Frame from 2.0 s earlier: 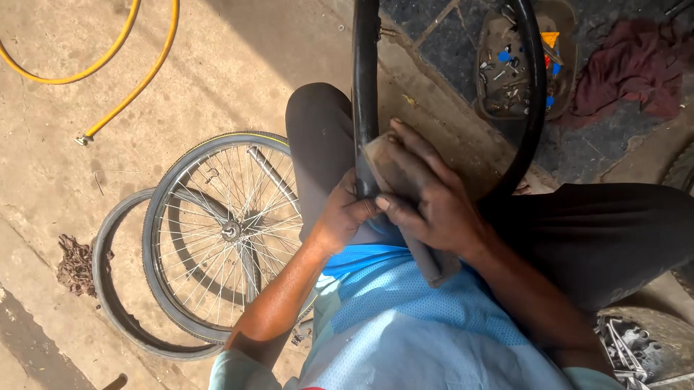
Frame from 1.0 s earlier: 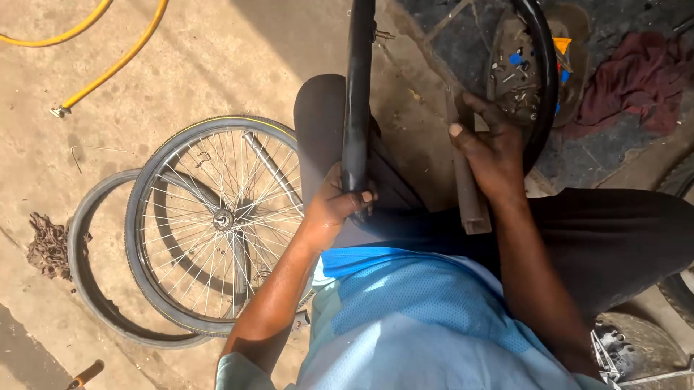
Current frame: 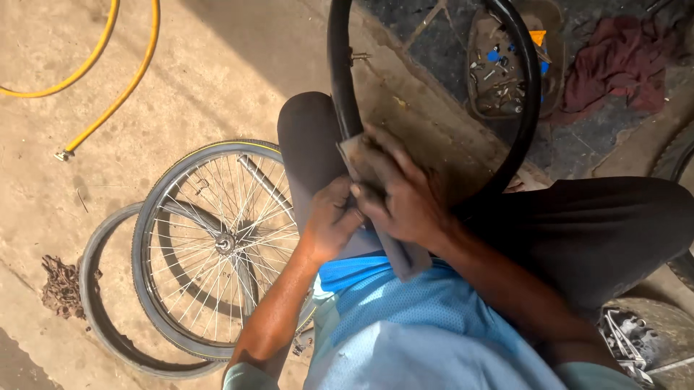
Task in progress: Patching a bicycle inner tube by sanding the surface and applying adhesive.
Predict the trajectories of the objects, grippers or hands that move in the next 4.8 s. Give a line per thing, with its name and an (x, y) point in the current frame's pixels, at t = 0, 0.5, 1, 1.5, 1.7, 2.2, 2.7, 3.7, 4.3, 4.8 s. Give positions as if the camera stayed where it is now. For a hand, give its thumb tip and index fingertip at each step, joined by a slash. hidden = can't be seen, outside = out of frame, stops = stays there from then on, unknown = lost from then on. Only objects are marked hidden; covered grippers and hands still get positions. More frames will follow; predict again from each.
black bicycle inner tube: (343, 92) (337, 84) (349, 76) (361, 88) (361, 76) (376, 80) (355, 96) (354, 85) (368, 34) (376, 64)
sandpaper block: (384, 206) (365, 114) (376, 93) (402, 220) (397, 84) (415, 83) (444, 115) (498, 132) (394, 126) (417, 79)
left hand: (366, 205)/(367, 193) (369, 210)/(359, 196) (366, 210)/(358, 187) (361, 208)/(360, 166) (383, 203)/(376, 168) (379, 197)/(378, 166) (370, 206)/(375, 175) (362, 204)/(365, 174) (383, 208)/(386, 167) (391, 193)/(390, 165)
right hand: (358, 164)/(366, 121) (354, 95)/(364, 60) (362, 70)/(376, 31) (375, 197)/(373, 159) (386, 59)/(405, 19) (400, 66)/(421, 24) (425, 86)/(438, 50) (492, 86)/(470, 82) (384, 109)/(399, 58) (411, 62)/(427, 13)

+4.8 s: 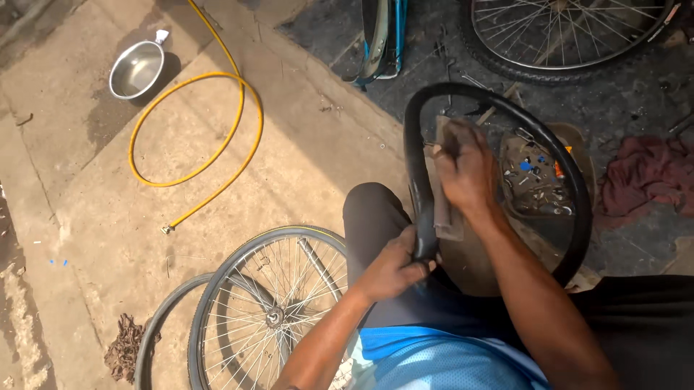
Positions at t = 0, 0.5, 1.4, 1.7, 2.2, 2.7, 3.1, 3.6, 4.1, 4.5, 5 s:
black bicycle inner tube: (416, 168) (433, 187) (411, 171) (418, 164) (420, 159) (424, 167) (421, 182) (426, 185) (423, 175) (401, 142) (393, 141)
sandpaper block: (448, 179) (487, 165) (502, 232) (447, 237) (453, 193) (511, 236) (474, 167) (483, 171) (484, 153) (525, 218) (530, 200)
left hand: (429, 266)/(429, 243) (441, 272)/(438, 250) (408, 264)/(410, 232) (429, 273)/(429, 231) (435, 270)/(432, 240) (417, 265)/(419, 233) (436, 277)/(432, 241) (436, 278)/(436, 244) (428, 282)/(434, 248) (417, 244)/(414, 213) (419, 247)/(412, 217)
right hand: (443, 167)/(453, 137) (471, 141)/(485, 117) (482, 212)/(489, 183) (426, 214)/(434, 181) (439, 181)/(451, 154) (491, 213)/(498, 180) (456, 155)/(473, 130) (467, 162)/(483, 138) (470, 138)/(484, 114) (512, 201)/(520, 197) (541, 190)/(558, 182)

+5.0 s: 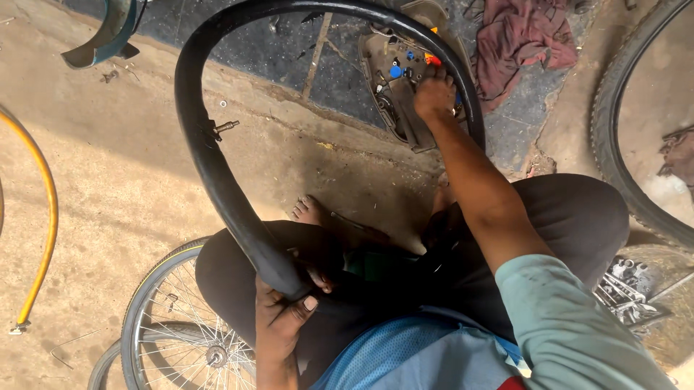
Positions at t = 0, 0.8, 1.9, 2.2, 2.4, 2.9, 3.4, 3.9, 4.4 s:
black bicycle inner tube: (211, 168) (234, 197) (250, 195) (245, 193) (248, 198) (245, 200) (247, 196) (244, 199) (253, 194)
orange and red glue tube: (433, 54) (426, 70) (362, 268) (362, 273) (366, 276) (364, 276) (365, 266) (356, 272) (367, 274)
left hand: (315, 301)/(292, 254) (315, 292)/(296, 239) (329, 267)/(301, 234) (319, 260)/(295, 233) (329, 268)/(299, 237) (323, 264)/(300, 238) (327, 263)/(300, 237) (324, 265)/(303, 237) (320, 271)/(310, 239)
right hand: (418, 83)/(432, 67) (440, 69)/(447, 61) (363, 241)/(351, 229) (362, 249)/(352, 238) (362, 253)/(352, 246) (361, 256)/(352, 249) (359, 248)/(351, 244) (364, 256)/(344, 246) (363, 255)/(355, 237)

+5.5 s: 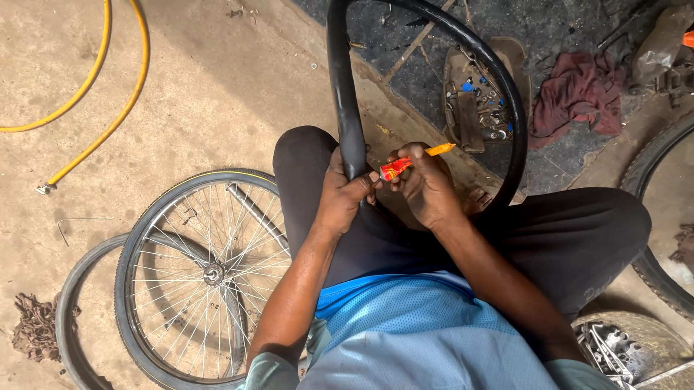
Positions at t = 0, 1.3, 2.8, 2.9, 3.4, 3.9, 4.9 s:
orange and red glue tube: (415, 159) (404, 120) hidden (487, 120) stops
right hand: (421, 154)/(405, 154) (386, 130)/(386, 122) (453, 99)/(459, 78) (418, 144)/(418, 104) (383, 208)/(360, 149) (380, 210)/(359, 152) (367, 214)/(348, 152)

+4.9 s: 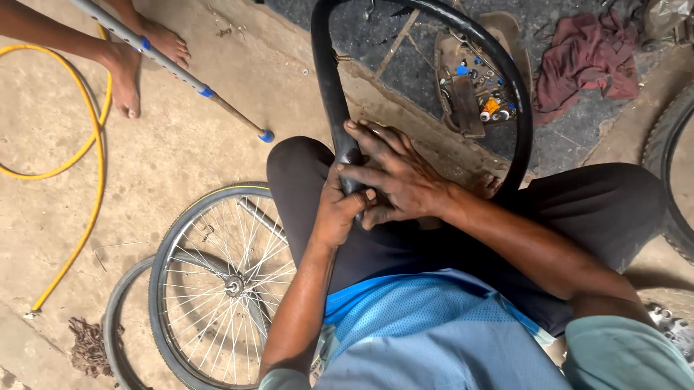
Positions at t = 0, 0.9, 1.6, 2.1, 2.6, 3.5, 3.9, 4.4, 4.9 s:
black bicycle inner tube: (331, 95) (328, 97) (331, 102) (338, 101) (340, 101) (349, 111) (347, 102) stops
left hand: (369, 190)/(360, 155) (361, 198)/(362, 161) (364, 203)/(364, 166) (372, 208)/(374, 170) (377, 210)/(380, 174) stops
right hand: (365, 227)/(340, 168) (371, 229)/(343, 172) (382, 186)/(377, 155) (357, 58)/(358, 74) (361, 65)/(359, 77) (358, 83)/(359, 86) (353, 78)/(352, 89) (359, 70)/(350, 67) (359, 70)/(350, 59)

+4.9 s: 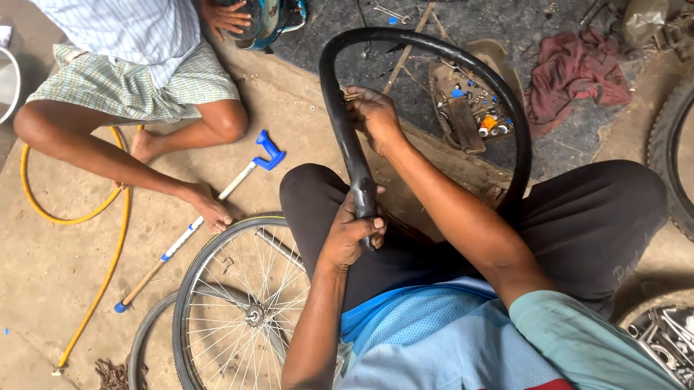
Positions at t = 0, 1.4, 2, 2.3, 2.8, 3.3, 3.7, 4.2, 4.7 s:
black bicycle inner tube: (343, 130) (346, 130) (343, 134) (347, 133) (366, 122) (387, 138) (373, 132) (324, 121) (362, 63)
left hand: (382, 225)/(383, 190) (383, 222)/(383, 190) (383, 221)/(383, 189) (382, 221)/(380, 190) (371, 217)/(369, 180) (369, 214)/(370, 177) (366, 154)/(364, 114) (302, 125)/(283, 99) (347, 132)/(330, 89)
right hand: (355, 100)/(347, 92) (363, 104)/(361, 98) (363, 102)/(358, 96) (364, 101)/(360, 100) (399, 77)/(396, 76) (427, 120)/(426, 120) (409, 155)/(411, 155) (445, 134)/(446, 135) unknown

